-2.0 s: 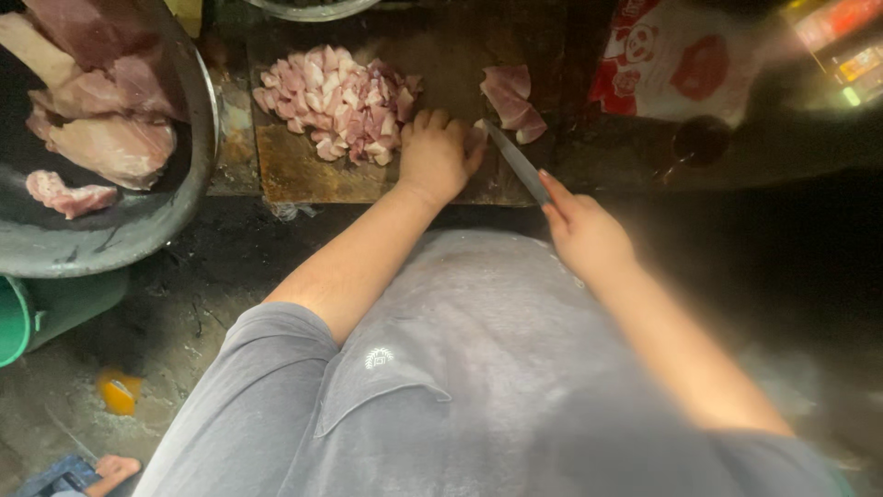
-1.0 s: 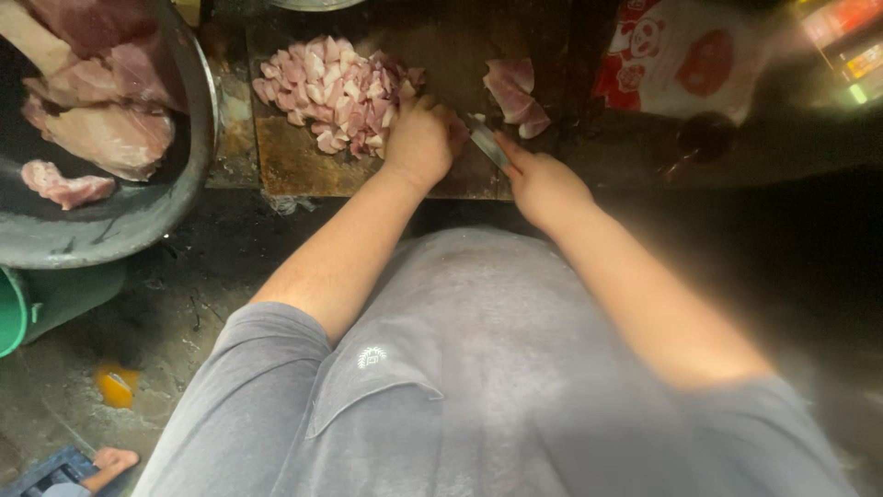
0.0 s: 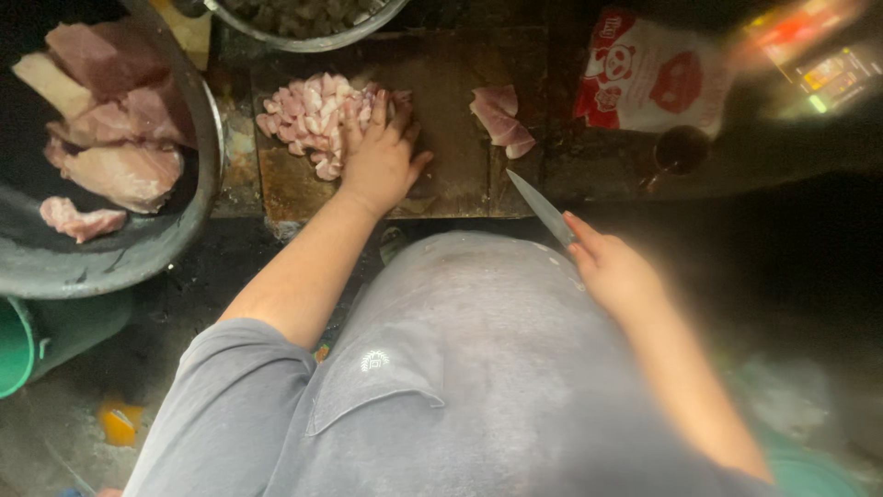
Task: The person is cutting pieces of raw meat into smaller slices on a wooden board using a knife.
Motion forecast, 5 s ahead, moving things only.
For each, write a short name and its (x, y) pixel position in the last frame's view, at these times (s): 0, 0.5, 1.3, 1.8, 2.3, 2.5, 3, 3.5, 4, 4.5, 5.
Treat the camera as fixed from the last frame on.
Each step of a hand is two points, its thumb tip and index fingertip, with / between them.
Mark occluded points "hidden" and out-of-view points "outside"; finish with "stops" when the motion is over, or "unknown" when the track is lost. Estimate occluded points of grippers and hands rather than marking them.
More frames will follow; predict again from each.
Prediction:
knife with blue handle: (546, 213) (573, 219) (520, 170) (472, 171) (442, 148) (450, 160) (477, 171) (462, 168) (479, 195) (480, 177) (468, 171)
raw meat slice: (494, 119) (506, 127) (450, 150) (440, 129) (444, 127) (443, 131) (440, 134) (441, 135) (442, 150) (433, 146) (437, 141)
left hand: (421, 157)/(413, 126) (495, 137)/(501, 126) (413, 151)/(413, 130) (423, 153)/(418, 140) (420, 148)/(422, 143) (419, 144)/(414, 142) (427, 138)/(423, 135) (421, 153)/(419, 150) (400, 153)/(401, 142) (403, 157)/(410, 148) (422, 157)/(418, 152)
right hand: (572, 249)/(567, 215) (596, 258)/(595, 222) (546, 219)/(544, 180) (499, 202)/(491, 172) (461, 169)/(450, 138) (474, 183)/(459, 152) (506, 208)/(499, 173) (490, 197)/(477, 163) (507, 221)/(494, 190) (511, 212)/(499, 179) (504, 208)/(489, 176)

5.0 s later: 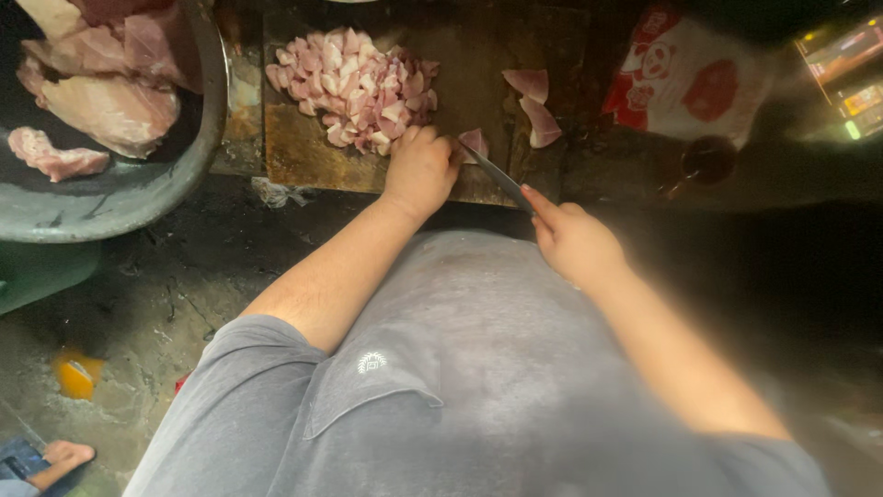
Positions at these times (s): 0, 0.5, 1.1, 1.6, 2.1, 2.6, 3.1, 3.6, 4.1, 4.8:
knife with blue handle: (504, 182) (488, 173) (531, 184) (516, 177) (522, 191) (543, 187) (516, 166) (544, 218) (569, 227) (590, 240)
raw meat slice: (472, 144) (471, 144) (484, 146) (488, 143) (491, 145) (492, 147) (486, 148) (499, 149) hidden hidden
raw meat slice: (539, 123) (539, 123) (539, 123) (539, 123) (539, 123) (539, 123) (539, 123) (539, 123) (539, 123) (555, 148)
left hand: (456, 160)/(452, 153) (435, 155)/(429, 142) (487, 147)/(472, 141) (475, 149)/(472, 145) (443, 142)/(444, 128) (498, 147)/(485, 146) (487, 153)/(481, 146) (455, 145)/(469, 123) (437, 157)/(458, 133) (554, 146)/(558, 136)
right hand: (537, 226)/(525, 190) (520, 211)/(506, 176) (556, 235)/(554, 195) (547, 223)/(537, 187) (553, 233)/(543, 197) (567, 234)/(568, 195) (538, 207)/(532, 166) (573, 258)/(567, 221) (595, 272)/(592, 236) (613, 286)/(614, 250)

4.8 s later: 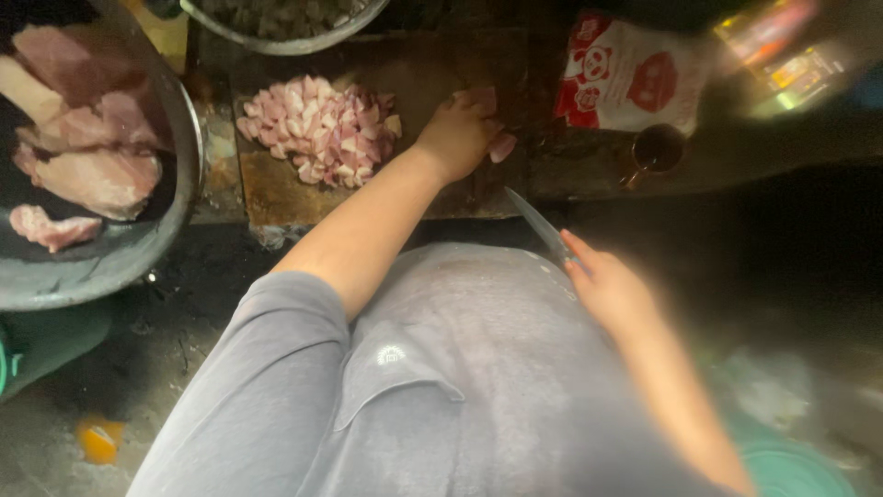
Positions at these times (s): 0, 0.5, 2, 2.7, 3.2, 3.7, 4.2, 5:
knife with blue handle: (541, 225) (525, 215) (460, 190) (424, 157) (489, 196) (469, 191) (442, 166) (470, 190)
raw meat slice: (499, 145) (443, 125) (407, 150) (416, 147) (435, 165) (430, 158) stops
left hand: (492, 142)/(495, 132) (431, 153)/(450, 130) (408, 161)/(399, 158) (412, 165)/(404, 162) (435, 163)/(415, 148) (422, 163)/(419, 157) stops
right hand: (569, 266)/(565, 232) (551, 252)/(546, 217) (491, 226)/(481, 192) (446, 187)/(436, 153) (515, 238)/(510, 201) (504, 231)/(494, 196) (459, 188)/(449, 155) (499, 224)/(491, 187)

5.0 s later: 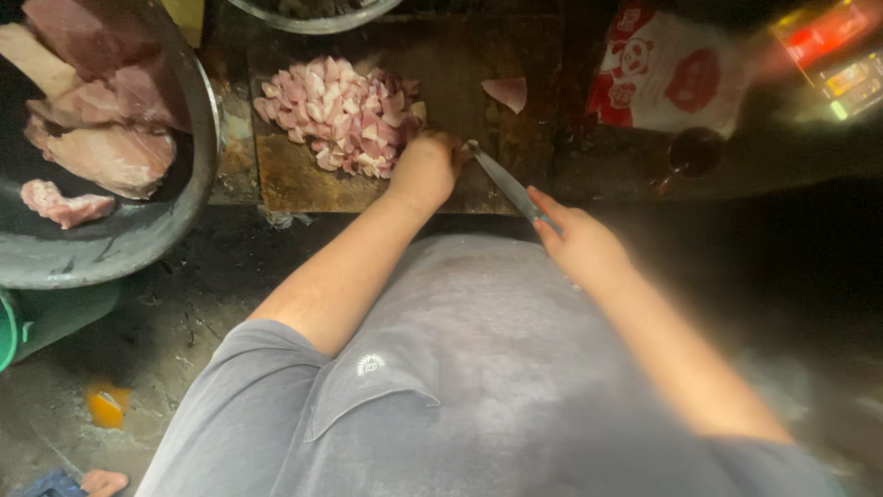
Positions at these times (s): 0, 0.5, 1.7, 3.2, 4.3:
knife with blue handle: (510, 188) (479, 150) (575, 230) (476, 186) (495, 182)
triangular raw meat slice: (508, 92) (508, 92) (508, 92) (451, 145) (463, 144)
left hand: (467, 151)/(459, 150) (462, 151)/(452, 149) (485, 128)/(489, 112) (439, 168)/(433, 161) (447, 160)/(445, 152)
right hand: (538, 225)/(532, 187) (501, 184)/(495, 149) (591, 274)/(597, 235) (499, 216)/(489, 180) (528, 226)/(519, 189)

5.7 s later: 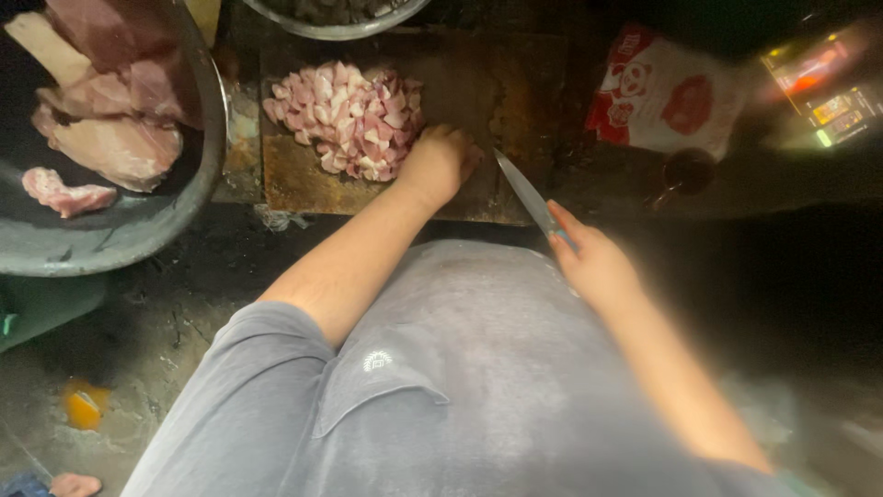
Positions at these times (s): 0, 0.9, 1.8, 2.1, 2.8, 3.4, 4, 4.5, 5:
knife with blue handle: (531, 199) (513, 198) (539, 227) (531, 221) (530, 219) (549, 218) (509, 182) (493, 174) (459, 170)
fatty raw meat strip: (66, 196) (66, 196) (66, 196) (66, 196) (104, 198) (132, 200) (342, 146) (419, 144) (426, 145)
left hand: (476, 165)/(476, 154) (445, 148)/(450, 135) (407, 159)/(408, 132) (411, 178)/(416, 141) (126, 203)/(113, 180) (138, 227)/(122, 201) (355, 163)/(358, 133) (422, 147)/(406, 117) (430, 142)/(418, 133)
right hand: (552, 240)/(552, 200) (542, 236)/(533, 201) (562, 265)/(561, 227) (555, 261)/(561, 218) (555, 254)/(560, 212) (569, 260)/(581, 223) (537, 230)/(542, 201) (517, 223)/(524, 203) (486, 213)/(486, 198)

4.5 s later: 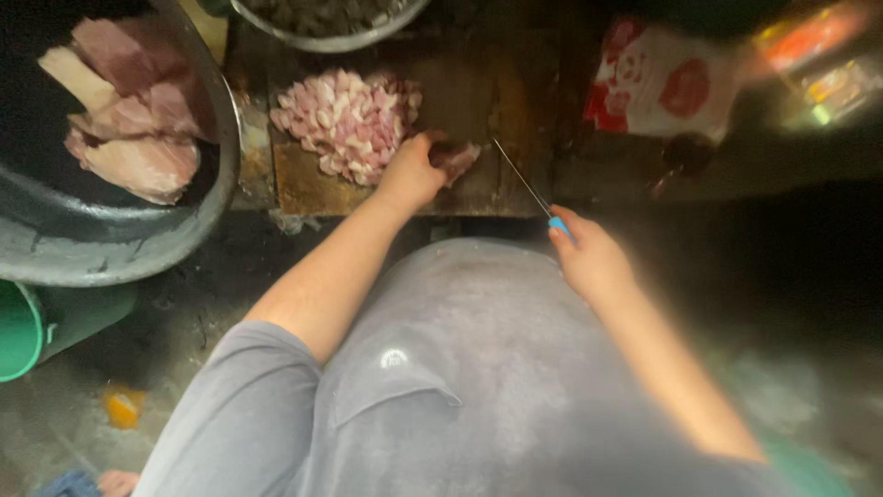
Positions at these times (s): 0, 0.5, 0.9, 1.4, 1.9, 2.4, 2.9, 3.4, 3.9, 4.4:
knife with blue handle: (528, 186) (496, 184) (493, 186) (491, 178) (492, 170) (510, 174) (501, 181) (474, 159) (493, 174) (496, 182)
fatty raw meat strip: (457, 160) (463, 161) (463, 162) (459, 164) (445, 161) (458, 171) (460, 171) (460, 162) (461, 177) (450, 177)
small meat trimming: hidden hidden hidden (488, 147) (488, 147) (488, 127) (484, 133) stops
left hand: (458, 162)/(441, 134) (465, 158)/(453, 148) (467, 168)/(458, 154) (465, 163)/(459, 150) (433, 168)/(437, 159) (445, 171)/(450, 158) (461, 160)/(452, 152) (463, 166)/(451, 155) (471, 167)/(454, 163) (433, 165)/(442, 146)
right hand: (555, 234)/(559, 213) (525, 226)/(522, 210) (518, 222)/(516, 208) (520, 215)/(518, 201) (520, 203)/(515, 194) (534, 212)/(531, 201) (524, 214)/(524, 200) (501, 189)/(497, 179) (521, 201)/(521, 191) (525, 217)/(523, 208)

